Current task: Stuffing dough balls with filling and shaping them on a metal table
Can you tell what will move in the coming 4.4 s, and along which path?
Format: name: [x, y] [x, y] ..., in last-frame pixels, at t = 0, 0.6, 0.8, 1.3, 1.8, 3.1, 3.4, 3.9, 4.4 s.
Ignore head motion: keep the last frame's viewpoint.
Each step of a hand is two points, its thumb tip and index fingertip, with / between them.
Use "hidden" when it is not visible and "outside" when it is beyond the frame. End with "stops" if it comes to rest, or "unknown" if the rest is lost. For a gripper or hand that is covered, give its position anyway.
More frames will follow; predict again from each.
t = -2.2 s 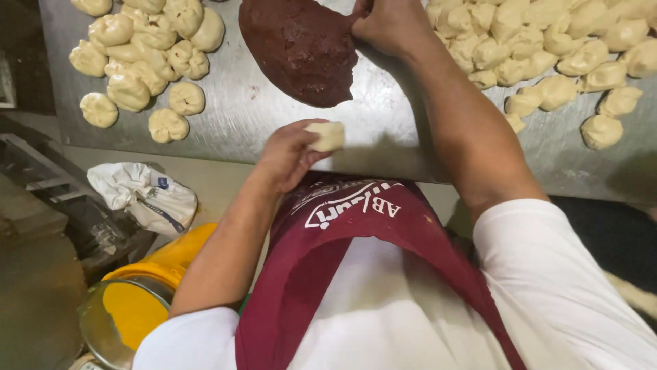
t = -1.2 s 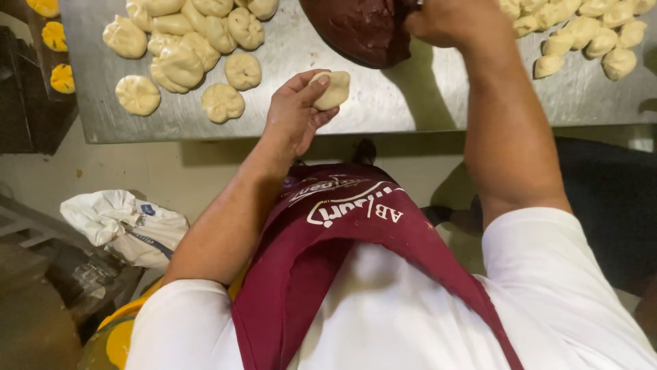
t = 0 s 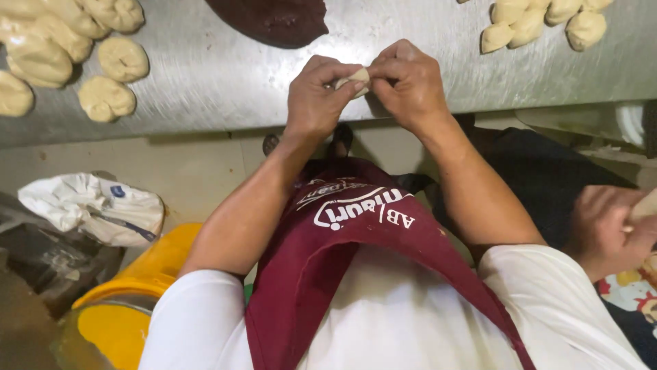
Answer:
pale dough ball: hidden hidden hidden hidden hidden [383, 70] [302, 89] [248, 4] [312, 28]
left hand: [364, 82]/[362, 69] [352, 81]/[347, 22] [327, 91]/[318, 30] [160, 153]/[191, 122] [148, 92]/[175, 72] [378, 78]/[368, 62] [303, 106]/[310, 76] outside [323, 60]/outside
right hand: [374, 75]/[363, 73] [374, 49]/[359, 24] [336, 31]/[326, 15] [366, 84]/[367, 69] outside outside outside [275, 2]/outside [330, 51]/outside

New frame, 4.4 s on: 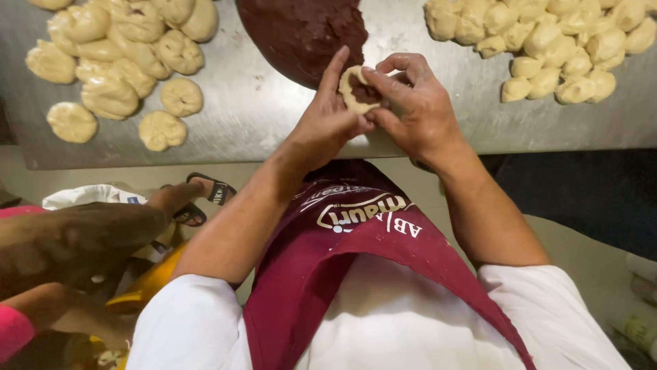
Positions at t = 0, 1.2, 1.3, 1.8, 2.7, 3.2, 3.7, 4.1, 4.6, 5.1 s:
pale dough ball: hidden hidden hidden hidden [382, 104] [352, 129] [335, 105] [352, 119] [377, 113] [378, 112]
left hand: [370, 119]/[348, 49] [311, 143]/[309, 118] [283, 149]/[283, 130] [145, 59]/[148, 45] [356, 134]/[368, 113] [365, 149]/[364, 123] [334, 114]/[345, 103] [365, 140]/[366, 114] [393, 117]/[391, 102] [389, 113]/[390, 76]
right hand: [372, 106]/[366, 68] [346, 95]/[330, 104] [369, 109]/[354, 89] [388, 7]/outside [389, 19]/outside [349, 5]/outside [349, 114]/[341, 95] [379, 133]/[373, 122] [402, 113]/[400, 108] [409, 107]/[398, 72]

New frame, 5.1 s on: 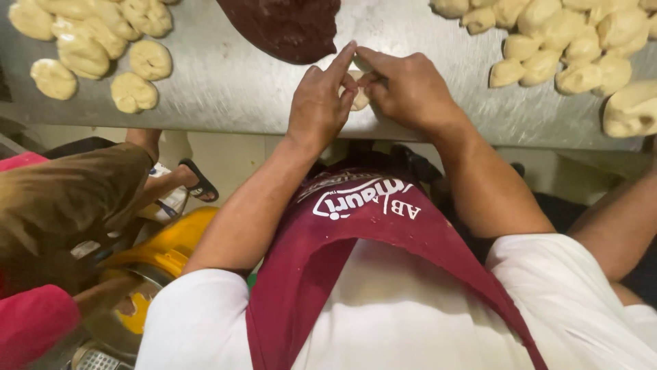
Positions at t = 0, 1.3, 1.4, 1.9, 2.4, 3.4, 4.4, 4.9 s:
pale dough ball: [356, 90] outside stops
pale dough ball: hidden hidden outside [356, 71] [344, 101] [219, 111] [336, 109] [281, 95]
left hand: [353, 88]/[350, 47] outside outside [271, 107]/[284, 91] [336, 108]/[328, 101] [218, 114]/[222, 95] [337, 111]/[338, 86] [286, 93]/[291, 76]
right hand: [369, 82]/[355, 42] outside outside [347, 5]/[353, 4] [312, 5]/outside [324, 14]/outside [376, 77]/[379, 85] [290, 93]/[286, 75]

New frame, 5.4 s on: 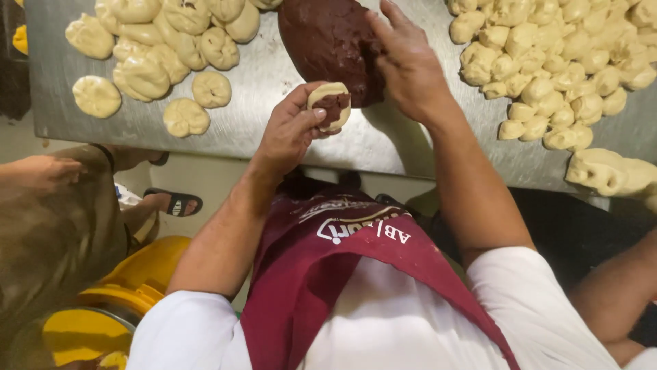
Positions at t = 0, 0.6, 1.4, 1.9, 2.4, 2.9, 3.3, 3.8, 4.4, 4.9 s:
pale dough ball: [330, 106] [353, 129] [472, 153] [455, 151] [463, 150] [478, 157] [460, 148] outside outside hidden
pale dough ball: hidden hidden hidden hidden hidden hidden hidden hidden outside [436, 110]
left hand: [325, 115]/[332, 89] [342, 128]/[342, 110] [447, 168]/[444, 124] [445, 155]/[444, 137] [445, 148]/[456, 122] [420, 142]/[427, 94] [329, 118]/[329, 97] [258, 36]/[260, 17] [286, 22]/[290, 3] [371, 146]/[377, 133]
right hand: [385, 61]/[372, 9] [362, 40]/[367, 32] [471, 160]/[475, 142] [452, 148]/[451, 140] [458, 143]/[467, 111] [474, 108]/[473, 97] [449, 160]/[450, 146] outside outside [455, 77]/[459, 59]

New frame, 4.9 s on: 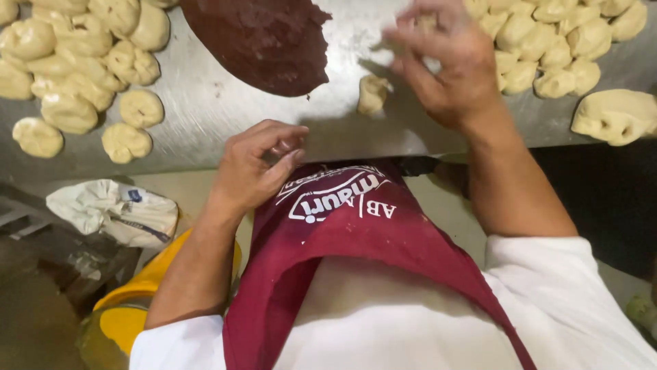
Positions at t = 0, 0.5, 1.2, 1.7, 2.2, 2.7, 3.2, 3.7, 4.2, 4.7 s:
pale dough ball: [373, 95] [370, 110] [262, 144] [311, 126] [360, 128] [367, 117] [364, 128] [367, 127] [372, 131] outside
left hand: [302, 151]/[307, 134] [350, 100]/[364, 78] [265, 138]/[275, 133] [319, 138]/[321, 103] [367, 132]/[359, 113] [359, 159]/[359, 84] [363, 128]/[361, 124] [360, 138]/[356, 86] [197, 114]/[181, 90] [143, 8]/outside
right hand: [389, 51]/[386, 29] [325, 19]/[323, 8] [335, 42]/[341, 26] [336, 118]/[333, 115] [402, 141]/[400, 103] [377, 130]/[373, 107] [377, 133]/[383, 97] [395, 85]/[381, 85] [367, 143]/[366, 129] outside

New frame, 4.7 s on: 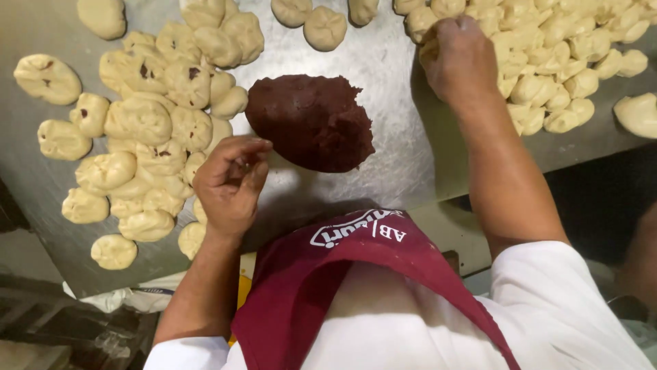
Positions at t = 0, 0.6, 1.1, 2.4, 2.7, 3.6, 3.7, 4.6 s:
pale dough ball: hidden [418, 132] [418, 132] [311, 208] [380, 194] [410, 208] [413, 208] [414, 182]
right hand: [425, 54]/[435, 37] [467, 139]/[471, 112] [393, 126]/[384, 103] [407, 149]/[412, 144] [396, 211]/[386, 193] [447, 226]/[444, 214] [440, 226]/[444, 214] [435, 197]/[428, 174]

